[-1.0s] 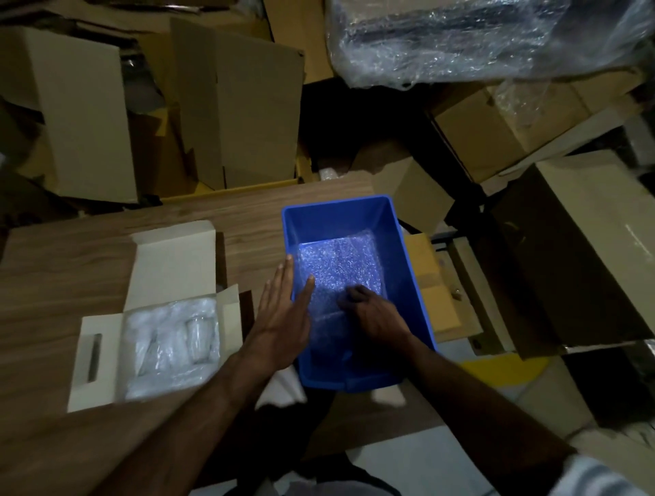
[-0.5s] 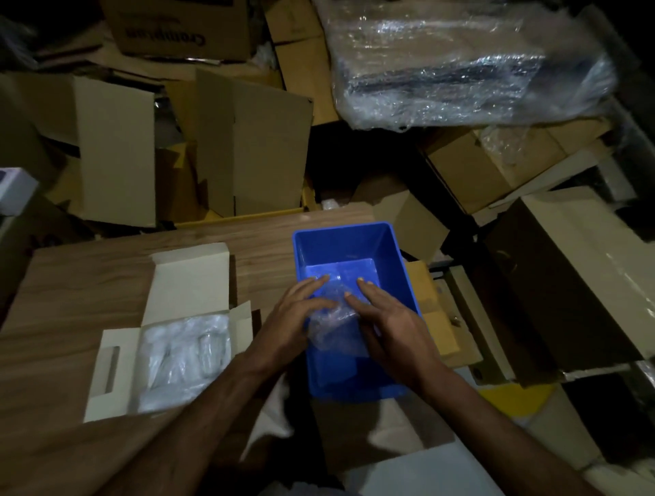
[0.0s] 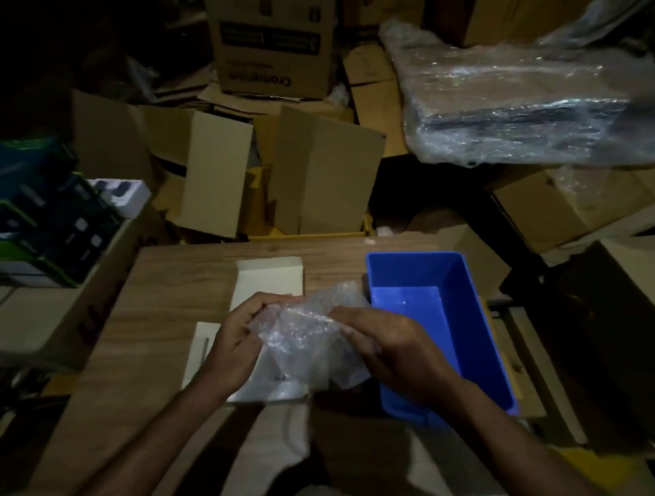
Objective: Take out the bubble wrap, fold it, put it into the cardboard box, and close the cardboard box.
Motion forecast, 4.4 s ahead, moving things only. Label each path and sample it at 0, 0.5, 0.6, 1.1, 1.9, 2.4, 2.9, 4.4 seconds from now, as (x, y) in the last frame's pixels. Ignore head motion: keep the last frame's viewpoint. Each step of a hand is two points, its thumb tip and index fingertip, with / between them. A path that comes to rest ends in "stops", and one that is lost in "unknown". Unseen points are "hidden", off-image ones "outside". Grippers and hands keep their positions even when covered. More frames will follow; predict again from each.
clear bubble wrap sheet: (310, 340) (262, 353) (259, 356) (237, 372) (250, 360) (258, 360) (262, 358) (265, 359)
left hand: (276, 314)/(294, 303) (214, 322)/(226, 351) (205, 327)/(222, 355) (183, 365)/(183, 323) (198, 338)/(208, 340) (220, 376)/(220, 335) (239, 366)/(229, 326) (237, 385)/(248, 326)
right hand: (349, 329)/(329, 309) (304, 315)/(281, 327) (276, 341)/(287, 331) (280, 377)/(272, 335) (290, 337)/(290, 338) (292, 354)/(296, 317) (284, 375)/(290, 330) (286, 379)/(279, 321)

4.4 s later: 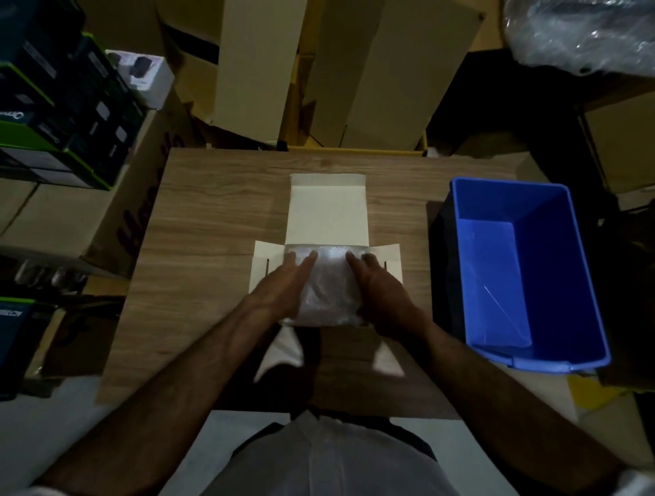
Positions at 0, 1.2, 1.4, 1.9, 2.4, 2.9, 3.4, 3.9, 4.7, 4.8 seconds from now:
small beige cardboard box: (327, 269) (327, 269) (327, 269) (324, 269) (325, 269) (326, 267) (327, 260) (316, 282) (323, 290) (324, 290)
left hand: (305, 309)/(313, 250) (324, 302)/(312, 258) (314, 302)/(311, 257) (281, 281)/(277, 249) (314, 304)/(307, 274) (313, 289)/(311, 258) (322, 231)/(289, 165) (306, 243)/(308, 204) (297, 327)/(311, 302) (297, 337)/(313, 301)
right hand: (357, 308)/(350, 248) (338, 317)/(344, 255) (350, 296)/(348, 252) (364, 286)/(372, 253) (332, 303)/(343, 267) (331, 285)/(343, 257) (340, 241)/(356, 190) (336, 247)/(346, 207) (353, 329)/(348, 308) (353, 326)/(347, 308)

